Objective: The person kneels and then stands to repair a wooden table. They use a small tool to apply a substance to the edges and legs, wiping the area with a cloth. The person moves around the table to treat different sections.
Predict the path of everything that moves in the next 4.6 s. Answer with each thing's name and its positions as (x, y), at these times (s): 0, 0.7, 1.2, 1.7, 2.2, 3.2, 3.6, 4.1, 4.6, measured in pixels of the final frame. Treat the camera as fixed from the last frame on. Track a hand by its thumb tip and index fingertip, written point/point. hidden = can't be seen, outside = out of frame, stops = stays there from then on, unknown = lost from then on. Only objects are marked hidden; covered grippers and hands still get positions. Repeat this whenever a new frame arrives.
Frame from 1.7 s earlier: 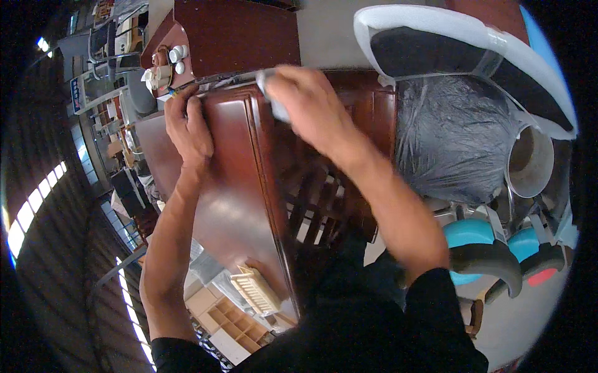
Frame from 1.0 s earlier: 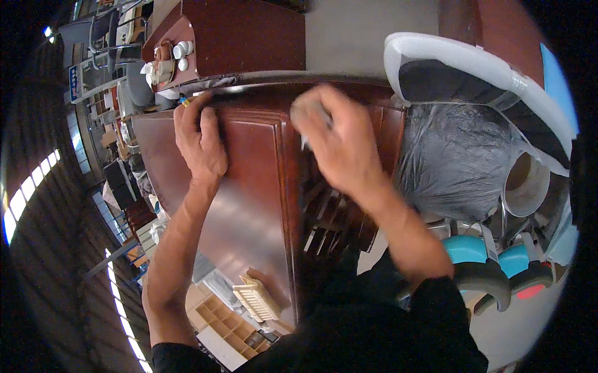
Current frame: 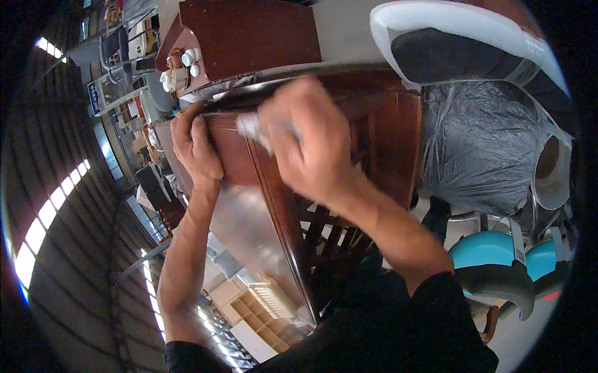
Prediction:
small white wiping cloth: (258, 129) (297, 176) (278, 144) (264, 114) (274, 158) (362, 85) (371, 88) (343, 92) (386, 164)
yellow and blue repair crayon: (178, 113) (173, 112) (176, 109) (176, 111) (175, 112) (178, 108) (175, 113) (173, 116) (190, 212)
left hand: (198, 120)/(201, 105) (195, 116)/(197, 103) (196, 115)/(199, 99) (194, 117)/(197, 103) (193, 117)/(197, 101) (195, 119)/(198, 102) (193, 122)/(195, 103) (193, 126)/(192, 106) (200, 102)/(182, 92)
right hand: (261, 125)/(268, 109) (291, 174)/(300, 171) (278, 137)/(287, 133) (271, 103)/(279, 102) (281, 148)/(288, 146) (355, 86)/(360, 86) (373, 81)/(376, 83) (339, 92)/(343, 90) (386, 157)/(388, 156)

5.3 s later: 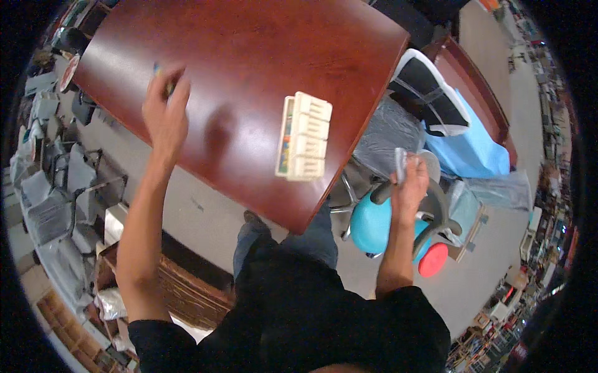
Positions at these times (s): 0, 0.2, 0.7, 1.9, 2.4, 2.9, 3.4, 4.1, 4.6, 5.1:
small white wiping cloth: (401, 165) (281, 208) (121, 214) (74, 118) (67, 99) (82, 78) (105, 36) outside outside outside
yellow and blue repair crayon: (159, 72) (139, 187) (123, 205) (75, 113) (70, 92) (84, 75) (108, 32) outside outside outside
left hand: (185, 79)/(182, 68) (152, 190)/(155, 183) (122, 210)/(136, 204) (73, 114)/(76, 116) (69, 92)/(69, 93) (83, 74)/(85, 75) (105, 37)/(110, 29) outside outside outside
right hand: (411, 158)/(408, 155) (289, 203)/(292, 194) (129, 216)/(121, 212) (82, 93)/(84, 92) (80, 79)/(81, 79) (110, 38)/(112, 29) (111, 37)/(116, 24) (115, 22)/(124, 12) (132, 5)/outside outside

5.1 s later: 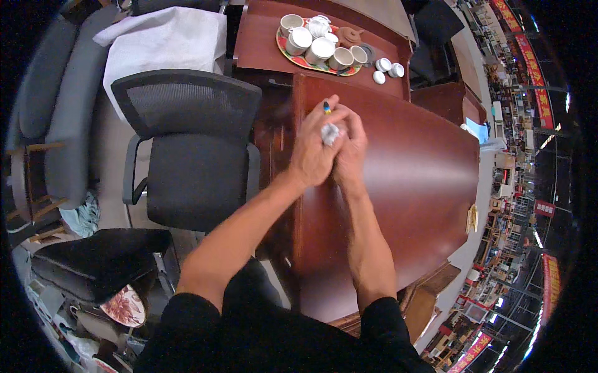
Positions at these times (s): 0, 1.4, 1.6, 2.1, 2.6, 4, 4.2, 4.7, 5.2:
small white wiping cloth: (330, 134) (329, 166) stops
yellow and blue repair crayon: (327, 109) (324, 86) (323, 84) (325, 85) stops
left hand: (345, 132)/(343, 110) (347, 160)/(337, 146) (347, 163)/(336, 148) (344, 164)/(337, 151) (344, 167)/(339, 150) (346, 160)/(336, 145) stops
right hand: (335, 125)/(336, 109) (323, 85)/(324, 83) (323, 83)/(323, 81) (325, 83)/(325, 82) stops

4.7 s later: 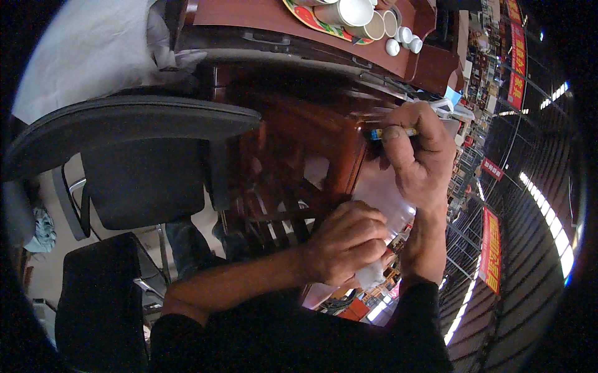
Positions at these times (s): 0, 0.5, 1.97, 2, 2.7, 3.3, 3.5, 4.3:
small white wiping cloth: (370, 274) (371, 274) (371, 276) (371, 276) (358, 279) (325, 90) (347, 107) (362, 130)
yellow and blue repair crayon: (387, 134) (390, 131) (391, 133) (392, 134) (426, 141) (415, 142) stops
left hand: (385, 258)/(380, 249) (387, 257)/(380, 249) (382, 263)/(381, 250) (382, 263)/(381, 249) (368, 284)/(370, 259) (340, 108)/(328, 70) (350, 121)/(348, 79) (346, 132)/(357, 120)
right hand: (386, 131)/(388, 129) (388, 129)/(391, 125) (390, 136)/(394, 130) (390, 136)/(393, 129) (429, 145)/(426, 141) (419, 142)/(417, 139) stops

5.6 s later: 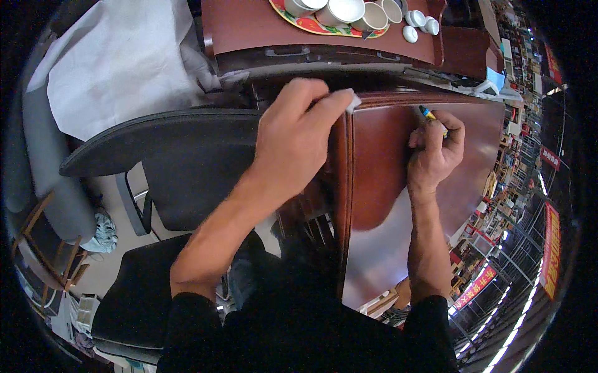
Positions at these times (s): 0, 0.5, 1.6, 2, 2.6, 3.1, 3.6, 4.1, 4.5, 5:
small white wiping cloth: (352, 102) (359, 123) (344, 131) (375, 93) (340, 173) (357, 166) (359, 169) (359, 167) (356, 166) (346, 144)
yellow and blue repair crayon: (430, 116) (430, 118) (431, 118) (432, 115) (432, 120) (382, 127) (379, 125) (378, 123) (414, 110) (381, 118)
left hand: (339, 112)/(345, 95) (337, 132)/(347, 120) (334, 139)/(335, 127) (362, 97)/(362, 86) (332, 182)/(324, 170) (353, 172)/(350, 156) (354, 174)/(348, 161) (354, 172)/(346, 160) (350, 169)/(342, 154) (344, 149)/(333, 139)
right hand: (434, 120)/(435, 116) (434, 119)/(433, 115) (433, 120)/(433, 116) (436, 118)/(437, 113) (434, 124)/(436, 121) (382, 127)/(382, 115) (379, 123)/(377, 116) (379, 121)/(377, 115) (417, 113)/(415, 107) (379, 113)/(381, 110)

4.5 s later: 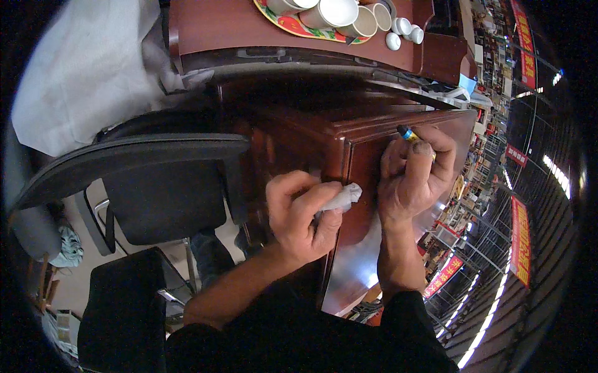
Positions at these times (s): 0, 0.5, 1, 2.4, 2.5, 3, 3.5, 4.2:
small white wiping cloth: (344, 197) (334, 174) (336, 172) (338, 171) (340, 173) (361, 137) (359, 172) (307, 177)
yellow and blue repair crayon: (413, 139) (378, 148) (371, 143) (375, 143) (396, 146) (418, 130) (422, 127) (425, 114)
left hand: (335, 199)/(329, 185) (331, 179)/(319, 168) (331, 182)/(318, 168) (327, 179)/(321, 169) (327, 179)/(322, 169) (354, 141)/(350, 125) (337, 175)/(350, 163) (310, 182)/(309, 173)
right hand: (416, 143)/(414, 135) (375, 142)/(379, 140) (368, 133)/(373, 135) (369, 141)/(371, 136) (390, 137)/(391, 137) (428, 131)/(422, 123) (434, 131)/(428, 122) (437, 119)/(430, 109)

